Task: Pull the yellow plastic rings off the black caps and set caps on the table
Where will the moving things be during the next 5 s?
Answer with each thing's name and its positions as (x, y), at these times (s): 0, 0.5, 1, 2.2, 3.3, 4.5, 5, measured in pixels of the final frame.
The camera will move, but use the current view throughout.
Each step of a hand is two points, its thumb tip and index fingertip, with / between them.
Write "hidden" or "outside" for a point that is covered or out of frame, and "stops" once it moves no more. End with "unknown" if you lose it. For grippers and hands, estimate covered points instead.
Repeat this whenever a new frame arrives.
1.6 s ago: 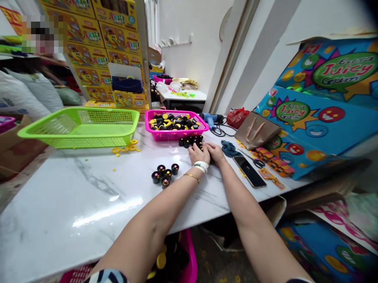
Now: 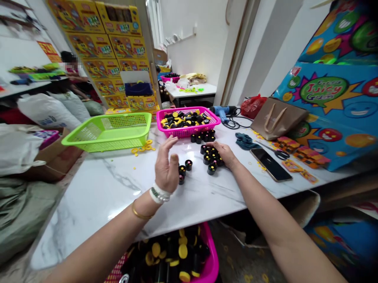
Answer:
bunch of black caps: (211, 158) (204, 162) stops
left hand: (173, 154)/(177, 141) (137, 156)/(136, 154) unknown
right hand: (213, 141)/(205, 144) (207, 144)/(200, 147) (236, 151)/(228, 153) (143, 153)/(143, 151) (144, 154)/(146, 154) (148, 155)/(148, 153) (144, 150)/(148, 152)

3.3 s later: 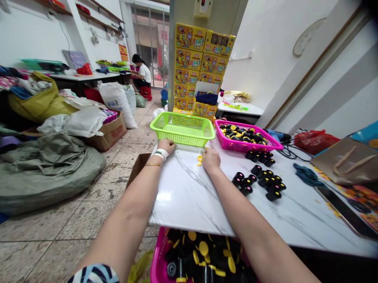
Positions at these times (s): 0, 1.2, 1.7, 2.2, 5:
left hand: (177, 146)/(174, 146) (170, 141)/(163, 142) (165, 140)/(162, 141) (170, 139)/(166, 139) (190, 154)/(192, 150)

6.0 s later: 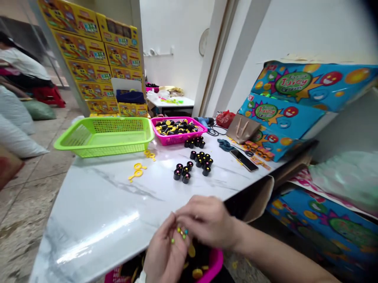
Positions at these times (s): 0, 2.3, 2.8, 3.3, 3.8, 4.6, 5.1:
black cap with pink bead: (177, 175) (177, 175) (177, 175) (177, 175) (177, 176) (146, 206) (150, 216)
yellow plastic ring with lid: (138, 173) (138, 173) (138, 173) (138, 173) (138, 173) (136, 176) (168, 200)

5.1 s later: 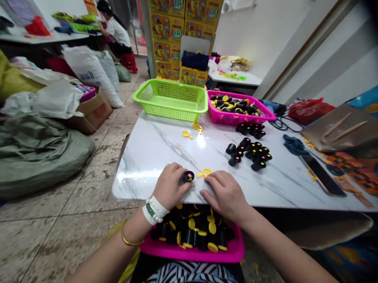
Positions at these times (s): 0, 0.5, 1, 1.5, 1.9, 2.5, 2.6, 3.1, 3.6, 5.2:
black cap with pink bead: (188, 177) (200, 183) (201, 185) (200, 184) (199, 184) (199, 185) (199, 182) (203, 187) (195, 184) hidden
yellow plastic ring with lid: (206, 172) (203, 208) (204, 183) (204, 183) (202, 182) (202, 184) (203, 180) (204, 186) (197, 181) hidden
left hand: (193, 182)/(191, 175) (202, 189)/(198, 180) (203, 191)/(200, 185) (201, 190)/(201, 186) (206, 186)/(208, 191) (206, 189)/(205, 173) (207, 190)/(204, 177) (206, 187)/(203, 182) (197, 189)/(200, 178) unknown
right hand: (202, 187)/(204, 175) (209, 207)/(199, 198) (201, 181)/(204, 182) (202, 180)/(207, 181) (203, 180)/(207, 181) (202, 179)/(207, 178) (206, 179)/(208, 176) (199, 181)/(199, 178) (202, 188)/(199, 177) unknown

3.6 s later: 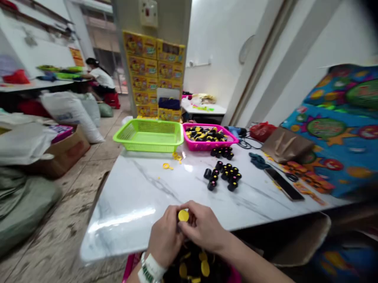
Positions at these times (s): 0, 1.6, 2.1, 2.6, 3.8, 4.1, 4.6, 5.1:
black cap with pink bead: (211, 185) (211, 185) (211, 185) (211, 185) (214, 193) (211, 202) stops
yellow plastic ring with lid: (167, 166) (167, 166) (167, 166) (167, 166) (226, 205) (214, 203) (218, 203) (217, 202)

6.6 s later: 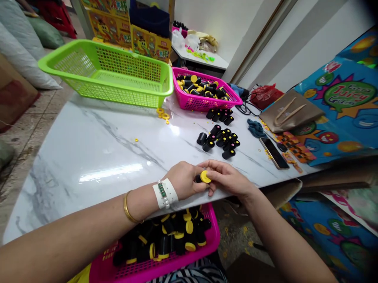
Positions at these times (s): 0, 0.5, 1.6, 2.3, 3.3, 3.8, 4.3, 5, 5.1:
black cap with pink bead: (200, 178) (201, 189) hidden hidden hidden hidden hidden hidden hidden
yellow plastic ring with lid: (206, 177) (206, 189) hidden hidden hidden hidden hidden hidden hidden
black cap with yellow bead: hidden hidden (211, 146) (182, 159) (179, 152) (172, 145) (186, 162) (192, 171) (190, 170)
yellow plastic ring with lid: hidden hidden (164, 116) (164, 116) (159, 114) (167, 125) (199, 148) (203, 174) (196, 172)
left hand: (208, 186)/(208, 186) (208, 199)/(198, 181) (199, 172)/(194, 167) (187, 167)/(190, 160) (179, 158)/(181, 150) (171, 151)/(174, 145) (188, 170)/(188, 162) (194, 179)/(196, 172) (195, 180)/(194, 174)
right hand: (207, 173)/(199, 169) (203, 195)/(205, 184) (214, 206)/(217, 193) (187, 154)/(187, 154) (162, 117)/(163, 115) (168, 130)/(166, 125) (199, 145)/(196, 135) (206, 175)/(202, 162) (199, 174)/(195, 166)

